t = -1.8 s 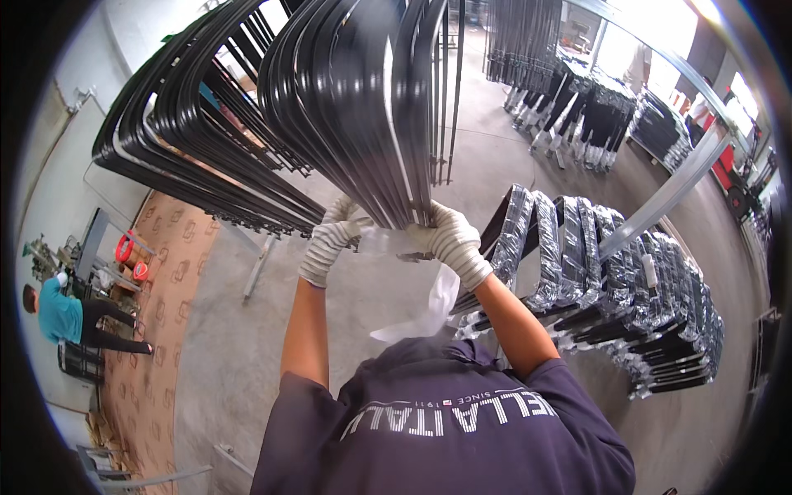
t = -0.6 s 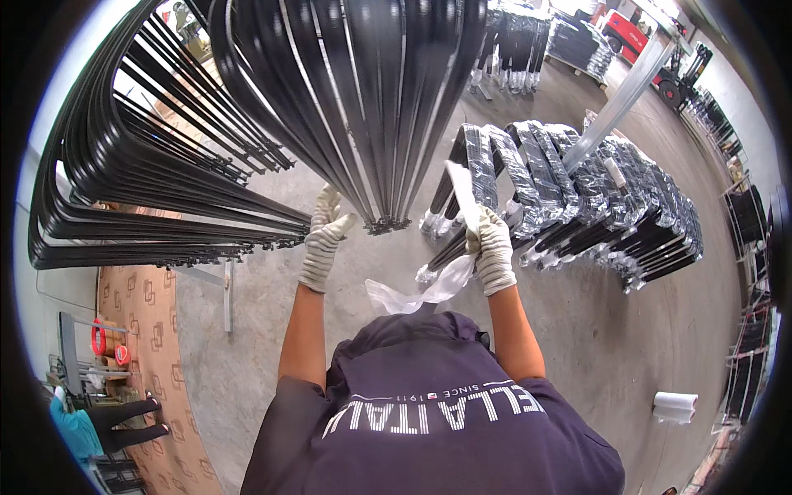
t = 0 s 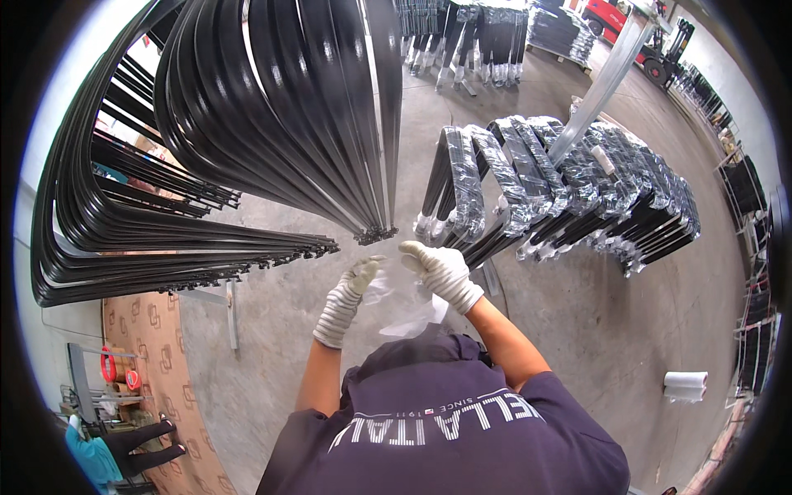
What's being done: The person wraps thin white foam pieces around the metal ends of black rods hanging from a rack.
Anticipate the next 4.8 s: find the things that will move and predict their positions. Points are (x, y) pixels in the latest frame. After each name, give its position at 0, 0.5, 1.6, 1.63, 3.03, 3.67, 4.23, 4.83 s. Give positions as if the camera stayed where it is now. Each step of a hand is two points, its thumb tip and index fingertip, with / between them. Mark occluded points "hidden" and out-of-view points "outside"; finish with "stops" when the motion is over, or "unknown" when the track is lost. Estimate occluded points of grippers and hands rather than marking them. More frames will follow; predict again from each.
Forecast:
white foam strip: (427, 309) (404, 290) (403, 278) (406, 278) (360, 254) (365, 258) (381, 285) (360, 248)
bundle of black curved metal rods: (297, 105) (297, 105) (297, 105) (297, 105) (348, 190) (348, 187) (349, 184) (359, 182)
left hand: (375, 263)/(383, 258) (354, 275)/(353, 270) (350, 267)/(349, 264) (351, 263)/(349, 261) (341, 247)/(341, 241) (352, 251)/(352, 246) (352, 248)/(355, 241) (352, 241)/(354, 235)
right hand: (406, 260)/(405, 247) (398, 281)/(399, 275) (410, 256)/(413, 251) (409, 252)/(412, 247) (369, 252)/(366, 242) (357, 249)/(359, 239) (358, 249)/(360, 238) (366, 241)/(374, 239)

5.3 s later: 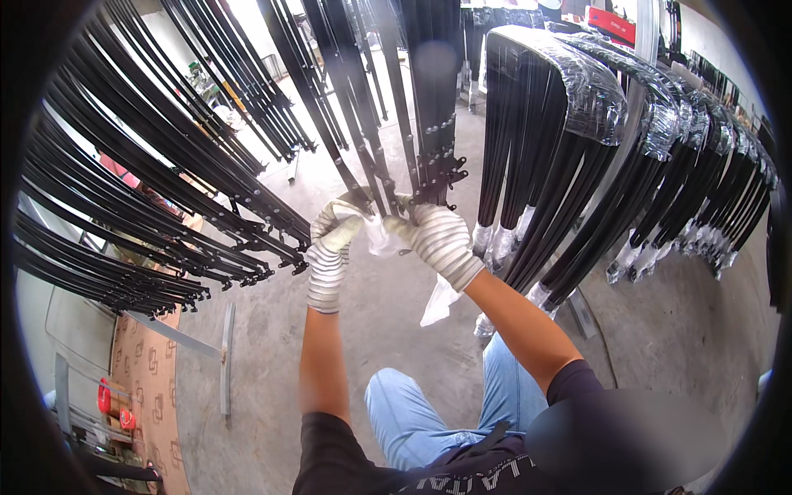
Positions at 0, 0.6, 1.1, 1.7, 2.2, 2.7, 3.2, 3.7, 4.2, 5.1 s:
white foam strip: (381, 238) (387, 218) (384, 213) (381, 227) (338, 239) (341, 248) (352, 232) (347, 216) (342, 231) (327, 186)
bundle of black curved metal rods: (359, 105) (351, 105) (348, 101) (354, 100) (335, 111) (316, 110) (309, 108) (307, 102) (317, 102) (315, 92)
left hand: (356, 219)/(357, 213) (339, 211)/(334, 208) (329, 196)/(321, 180) (335, 190)/(330, 168) (317, 195)/(319, 176) (298, 204)/(304, 184) (299, 200)/(305, 181) (299, 191)/(298, 174) (311, 190)/(302, 171) (304, 164)/(290, 152)
right hand: (387, 223)/(400, 215) (420, 201)/(428, 196) (418, 187)/(417, 180) (411, 225)/(406, 219) (351, 257)/(363, 251) (356, 227)/(367, 191) (383, 221)/(382, 207) (370, 198)/(378, 192) (365, 200)/(369, 185) (364, 170)/(375, 166)

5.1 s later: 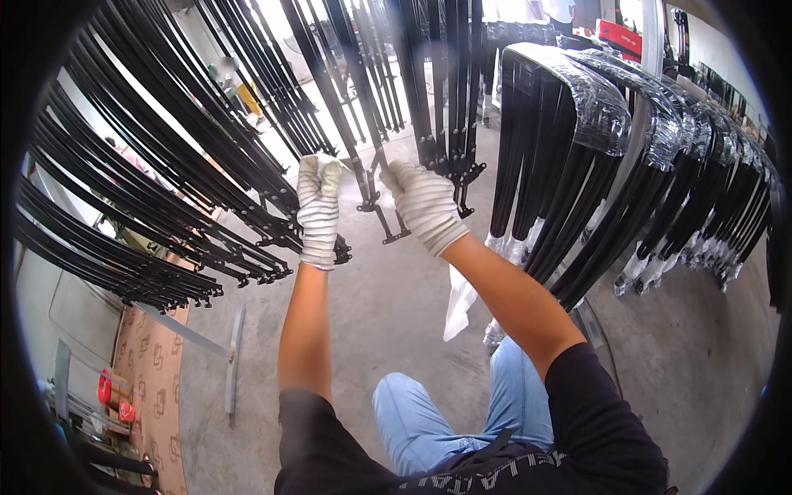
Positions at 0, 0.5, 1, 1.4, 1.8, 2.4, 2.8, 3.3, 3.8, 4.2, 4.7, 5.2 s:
white foam strip: (353, 188) (367, 168) (482, 293) (396, 186) (408, 204) (420, 290) (458, 286) (487, 276) (496, 268) (464, 280) (437, 261) (456, 253)
bundle of black curved metal rods: (340, 99) (356, 82) (348, 80) (343, 82) (353, 95) (356, 98) (366, 92) (382, 85) (362, 88) (340, 91) (332, 94) (342, 100)
left hand: (331, 165)/(317, 154) (330, 140)/(335, 135) (371, 171)/(368, 151) (379, 184)/(380, 154) (392, 194)/(392, 179) (349, 205)/(356, 202) (372, 205)/(375, 203) (401, 201)/(430, 168) (392, 194)/(411, 179) (369, 195)/(372, 181) (355, 190)/(380, 173) (369, 188)/(368, 178)
right hand: (389, 174)/(399, 170) (397, 149)/(406, 146) (387, 159)/(396, 153) (406, 157)/(414, 150) (436, 204)/(437, 199) (388, 246)/(395, 245) (415, 231)/(426, 230) (441, 220)/(453, 217) (434, 196)/(431, 192) (413, 196)/(418, 191) (416, 170)/(420, 164) (419, 157)/(423, 158)

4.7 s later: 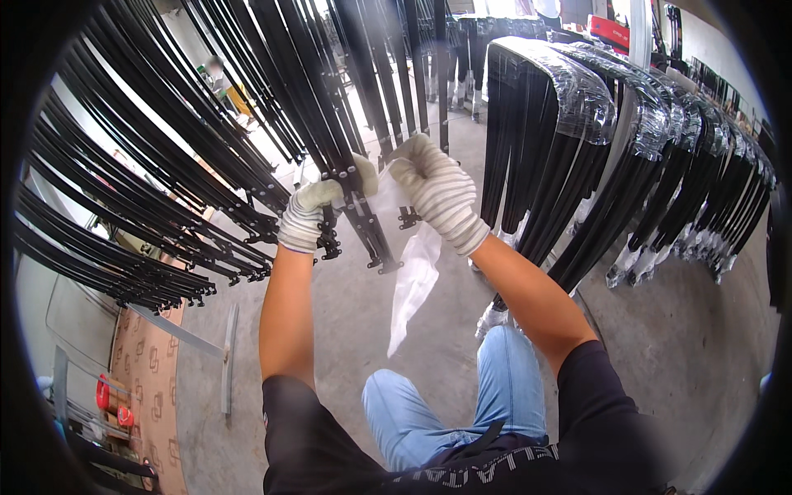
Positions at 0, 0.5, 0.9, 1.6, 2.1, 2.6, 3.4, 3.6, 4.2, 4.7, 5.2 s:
white foam strip: (418, 254) (437, 246) (435, 247) (375, 259) (387, 204) (415, 269) (414, 271) (419, 277) (453, 226) (472, 216) (502, 210)
bundle of black curved metal rods: (312, 93) (322, 99) (331, 92) (285, 69) (285, 76) (293, 74) (300, 83) (292, 86) (298, 88) (305, 78) (320, 83)
left hand: (335, 186)/(360, 169) (350, 184)/(350, 175) (332, 186)/(335, 166) (346, 178)/(364, 161) (353, 174)/(359, 159) (359, 179)/(363, 177) (345, 186)/(355, 171) (353, 184)/(366, 166) (347, 191)/(366, 166) (346, 183)/(372, 156) (358, 178)/(361, 139)
right hand: (395, 164)/(399, 159) (396, 151)/(401, 152) (404, 155)/(403, 153) (369, 237)/(366, 199) (402, 201)/(408, 205) (388, 209)/(387, 203) (382, 223)/(388, 223) (387, 217)/(393, 215) (429, 146)/(432, 143) (403, 129)/(407, 127) (455, 175)/(418, 119)

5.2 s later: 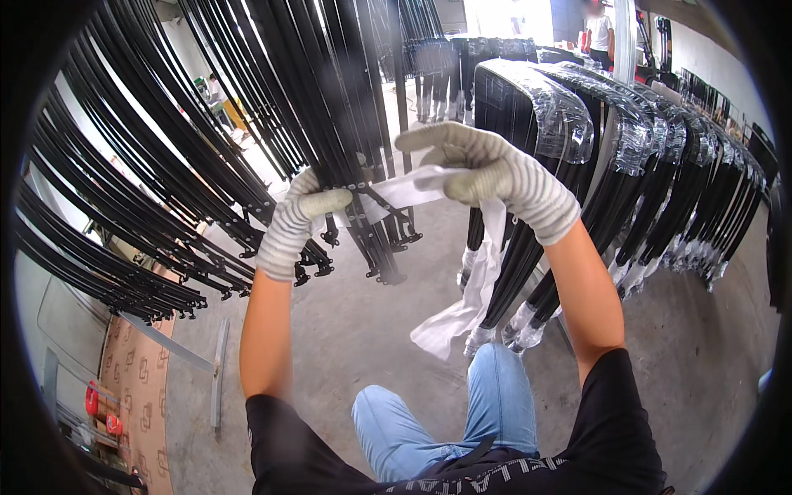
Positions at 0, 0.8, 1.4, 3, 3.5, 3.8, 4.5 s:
white foam strip: (485, 229) (339, 274) (344, 299) (366, 208) (352, 207) (361, 203) (430, 169)
bundle of black curved metal rods: (316, 105) (311, 116) (314, 108) (337, 95) (321, 87) (320, 88) (311, 93)
left hand: (349, 198)/(353, 160) (329, 262)/(322, 225) (328, 207)/(317, 198) (344, 167)/(352, 164) (343, 140)/(355, 137) (315, 135)/(317, 120) (425, 217)/(377, 192)
right hand: (439, 197)/(406, 143) (383, 197)/(384, 173) (330, 187)/(320, 190) (412, 161)/(403, 148) (400, 166)/(403, 138) (419, 172)/(435, 152) (440, 182)/(444, 175)

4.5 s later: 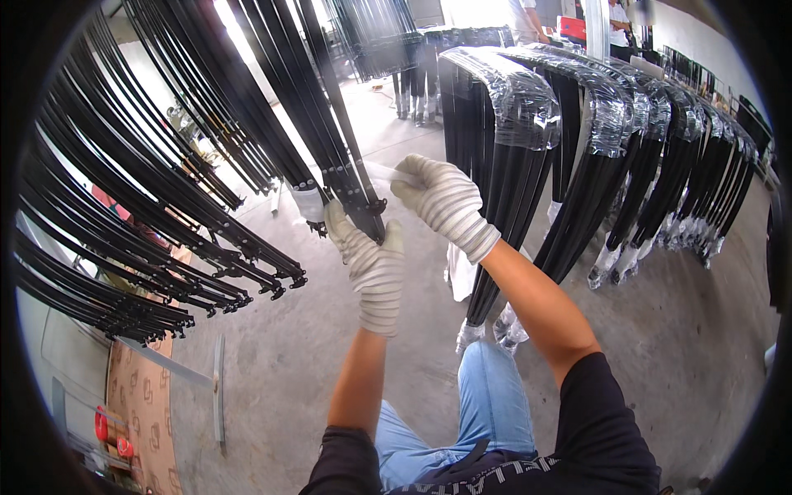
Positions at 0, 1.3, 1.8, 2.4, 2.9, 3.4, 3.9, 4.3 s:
white foam strip: (386, 173) (455, 248) (437, 241) (378, 207) (280, 217) (295, 234) (320, 258) (358, 277)
bundle of black curved metal rods: (254, 111) (244, 119) (248, 119) (223, 135) (211, 145) (220, 144) (229, 135) (248, 135)
left hand: (386, 223)/(334, 203) (348, 184)/(344, 177) (338, 209)/(294, 203) (284, 189)/(279, 180) (269, 210)/(275, 195) (281, 202)/(278, 192) (294, 200)/(251, 177) (336, 250)/(353, 222)
right hand: (397, 185)/(402, 177) (381, 166)/(378, 154) (417, 160)/(405, 152) (293, 196)/(284, 154) (300, 211)/(303, 199) (319, 256)/(329, 237) (330, 315)/(349, 297) (366, 332)/(380, 314)

